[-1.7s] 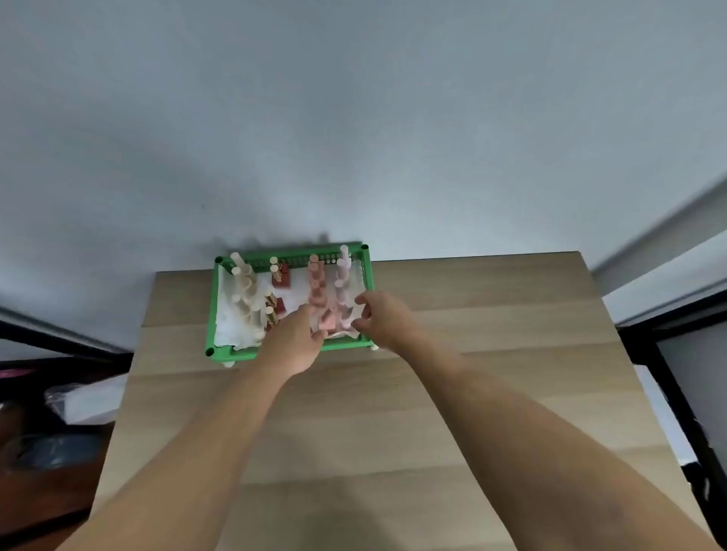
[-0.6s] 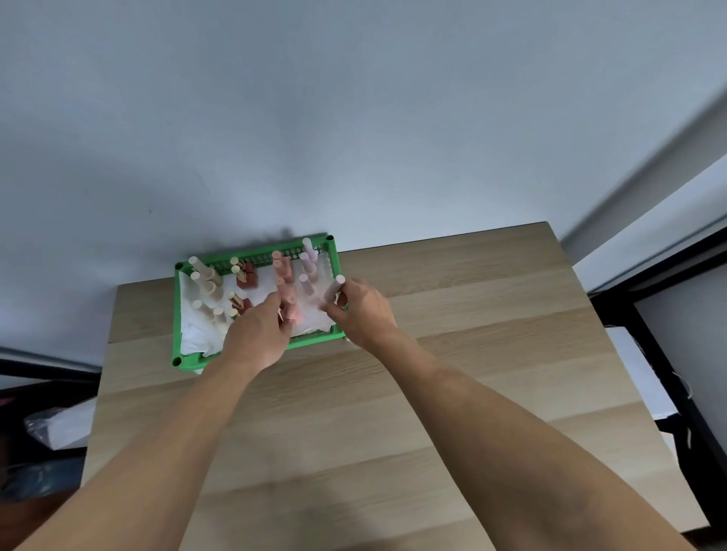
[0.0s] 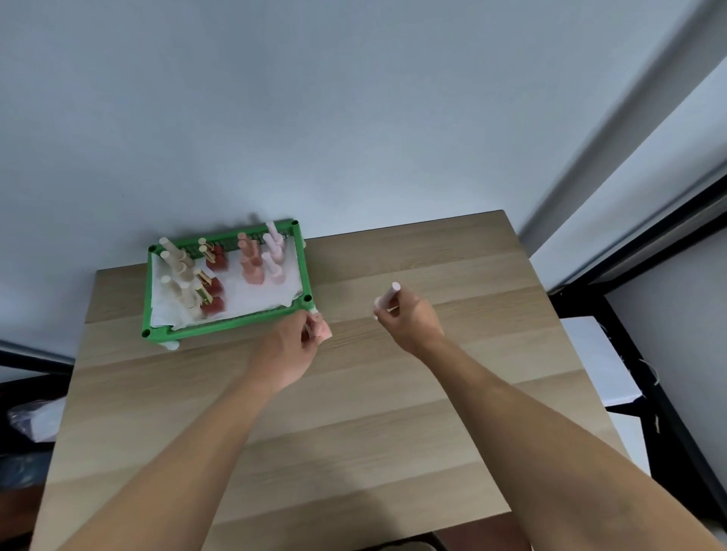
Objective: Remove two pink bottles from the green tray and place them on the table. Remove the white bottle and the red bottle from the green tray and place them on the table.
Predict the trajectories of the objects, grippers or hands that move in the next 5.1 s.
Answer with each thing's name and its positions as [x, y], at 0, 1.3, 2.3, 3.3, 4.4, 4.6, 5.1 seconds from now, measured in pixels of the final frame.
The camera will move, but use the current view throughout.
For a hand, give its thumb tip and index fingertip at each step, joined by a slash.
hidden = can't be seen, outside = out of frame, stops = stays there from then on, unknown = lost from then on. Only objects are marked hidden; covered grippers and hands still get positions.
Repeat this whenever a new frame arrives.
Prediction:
coral pink nail polish bottle: [319, 329] [362, 384] stops
pale pink nail polish bottle: [387, 298] [444, 366] hidden [439, 367] stops
white nail polish bottle: [190, 299] [190, 299] [190, 299] [192, 300] [181, 304] [178, 308] [199, 349]
red bottle with gold cap: [210, 302] [210, 302] [210, 302] [210, 302] [238, 285] [245, 282] [265, 300]
left hand: [317, 336]/[313, 330] [360, 391]/[358, 386] [215, 344]/[207, 332] [198, 310]/[183, 301] [189, 310]/[177, 310] [187, 315]/[176, 317] [209, 357]/[197, 356]
right hand: [377, 301]/[388, 309] [440, 369]/[442, 365] [337, 283]/[328, 284] [218, 308]/[219, 291] [235, 297]/[236, 292] [243, 296]/[247, 291] [264, 316]/[267, 312]

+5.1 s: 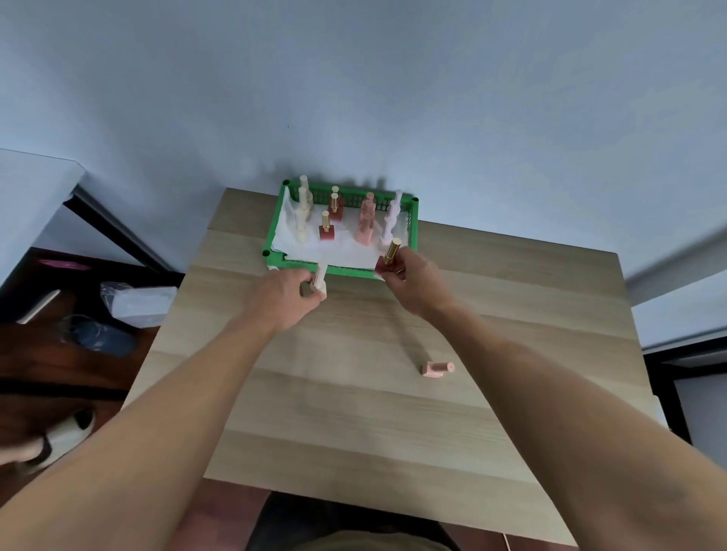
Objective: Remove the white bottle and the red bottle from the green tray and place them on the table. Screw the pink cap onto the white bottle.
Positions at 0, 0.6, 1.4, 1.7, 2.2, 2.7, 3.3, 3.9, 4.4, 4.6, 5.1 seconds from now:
white nail polish bottle: [319, 281] [307, 341] [302, 343] [304, 342] [302, 344] [302, 344] [309, 341] [299, 341] [293, 342] [295, 342] [299, 337]
red bottle with gold cap: [387, 259] [371, 347] [360, 357] stops
left hand: [324, 291]/[312, 287] [312, 345]/[300, 350] [300, 359]/[291, 334] [260, 349]/[264, 350] [240, 349]/[240, 350] [281, 361]/[270, 354] [313, 354]/[304, 338] [297, 352]/[296, 342] [292, 353]/[291, 345] [293, 353]/[293, 343] [297, 350]/[296, 339]
right hand: [383, 272]/[387, 270] [372, 355]/[375, 350] [383, 354]/[370, 339] [359, 316]/[355, 314] [297, 340]/[297, 326] [298, 331]/[300, 320] [312, 323]/[310, 316] [319, 315]/[314, 312] [322, 316]/[314, 313] [320, 317]/[312, 314] [313, 318]/[319, 319]

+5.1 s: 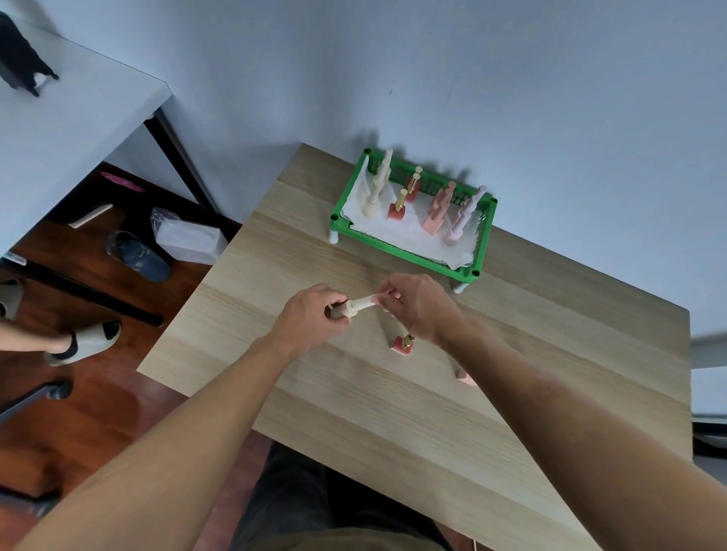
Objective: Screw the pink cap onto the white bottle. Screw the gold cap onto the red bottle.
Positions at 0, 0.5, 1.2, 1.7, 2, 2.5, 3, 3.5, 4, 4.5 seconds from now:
white nail polish bottle: [350, 308] [354, 306] [357, 300] [359, 294] [359, 293] [355, 296] [347, 311] stops
left hand: [348, 321]/[348, 310] [351, 318]/[351, 303] [353, 312]/[354, 297] [354, 306]/[356, 289] [356, 307]/[357, 289] [353, 310]/[353, 294] [347, 326]/[344, 313] [342, 328]/[336, 304] [359, 354]/[351, 350] [402, 358]/[400, 335]
right hand: [376, 293]/[379, 295] [383, 299]/[379, 286] [387, 293]/[383, 284] [385, 288]/[387, 277] [383, 279]/[392, 290] [378, 288]/[378, 282] [409, 311]/[403, 308] [414, 336]/[412, 331] [411, 338]/[409, 330] [428, 337]/[425, 330]

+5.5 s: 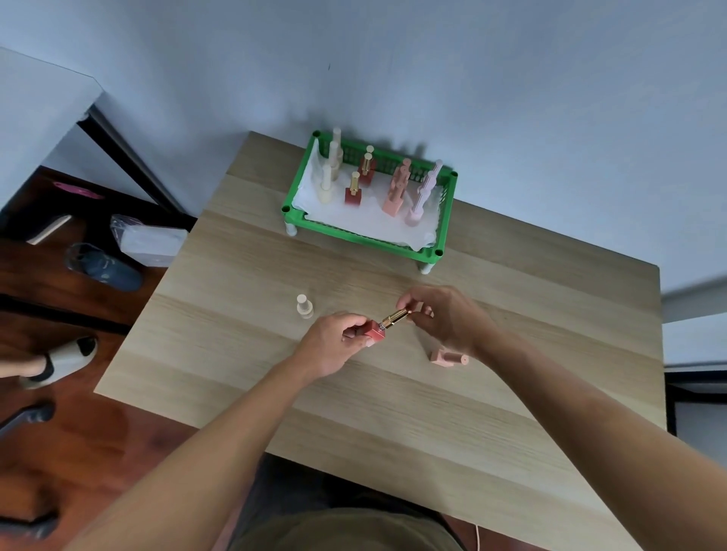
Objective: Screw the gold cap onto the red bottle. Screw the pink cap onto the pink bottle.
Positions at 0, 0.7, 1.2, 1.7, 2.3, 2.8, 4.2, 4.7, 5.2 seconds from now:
left hand: [374, 340]/[376, 330] [376, 338]/[376, 323] [377, 340]/[382, 323] [369, 339]/[369, 322] [375, 340]/[373, 323] [378, 337]/[374, 323] [385, 370]/[381, 367] [442, 371]/[440, 348] [451, 370]/[453, 366]
right hand: [409, 313]/[400, 308] [394, 311]/[396, 295] [390, 297]/[411, 318] [392, 307]/[397, 311] [396, 314]/[397, 311] [405, 321]/[402, 319] [458, 357]/[458, 351] [475, 365]/[473, 357] [484, 359]/[480, 354]

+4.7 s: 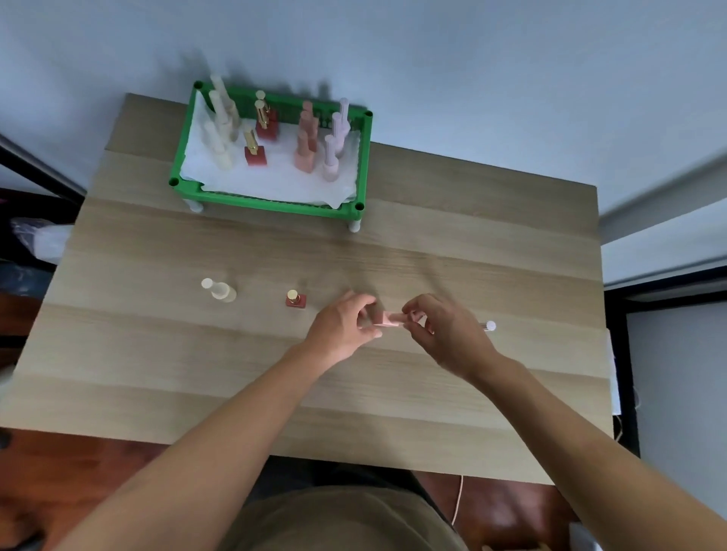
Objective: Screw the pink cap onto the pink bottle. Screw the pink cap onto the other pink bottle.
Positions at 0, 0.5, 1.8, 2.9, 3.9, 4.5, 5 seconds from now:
coral pink nail polish bottle: [387, 319] [393, 319] [361, 297] [352, 288] [394, 301] [387, 306] [382, 311]
left hand: [380, 332]/[376, 309] [388, 330]/[387, 327] [363, 306]/[351, 310] [359, 299]/[340, 301] [387, 313]/[375, 313] [386, 313]/[380, 301] [383, 321]/[380, 307]
right hand: [409, 321]/[406, 313] [414, 315]/[410, 309] [393, 285]/[400, 284] [380, 277]/[393, 264] [414, 289]/[420, 285] [408, 306]/[406, 293] [460, 305]/[454, 298]

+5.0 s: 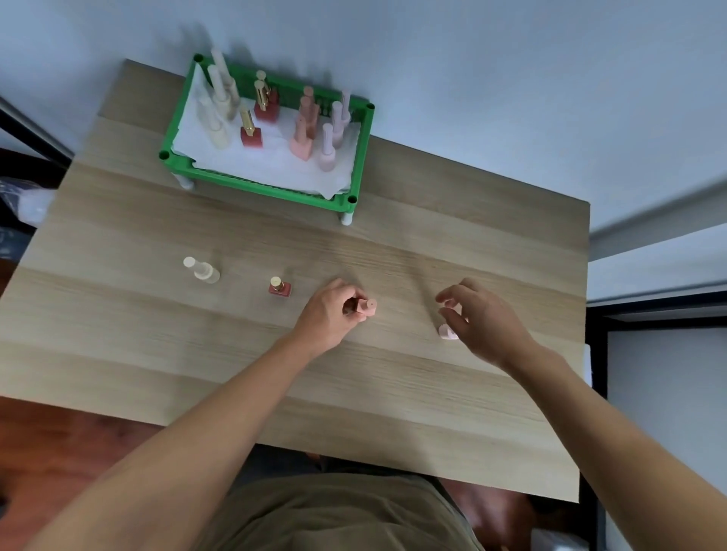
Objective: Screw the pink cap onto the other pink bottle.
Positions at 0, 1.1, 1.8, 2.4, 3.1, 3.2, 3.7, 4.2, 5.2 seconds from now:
pale pink nail polish bottle: [449, 329] [461, 332] [464, 333] [448, 329] [439, 329] [439, 329] [440, 331] [442, 328] [434, 330]
left hand: [365, 316]/[363, 302] [422, 352]/[419, 343] [463, 346]/[461, 327] [446, 343]/[439, 336] [437, 343]/[431, 334] [434, 344]/[428, 336] [440, 345]/[435, 335] [440, 342]/[437, 332] [432, 350]/[428, 325]
right hand: [442, 307]/[437, 300] [477, 333]/[473, 324] [493, 334]/[488, 324] [494, 331]/[479, 324] [468, 310]/[485, 334] [468, 313]/[471, 318] [471, 317]/[486, 339] [472, 331]/[470, 318] [460, 329]/[459, 321]

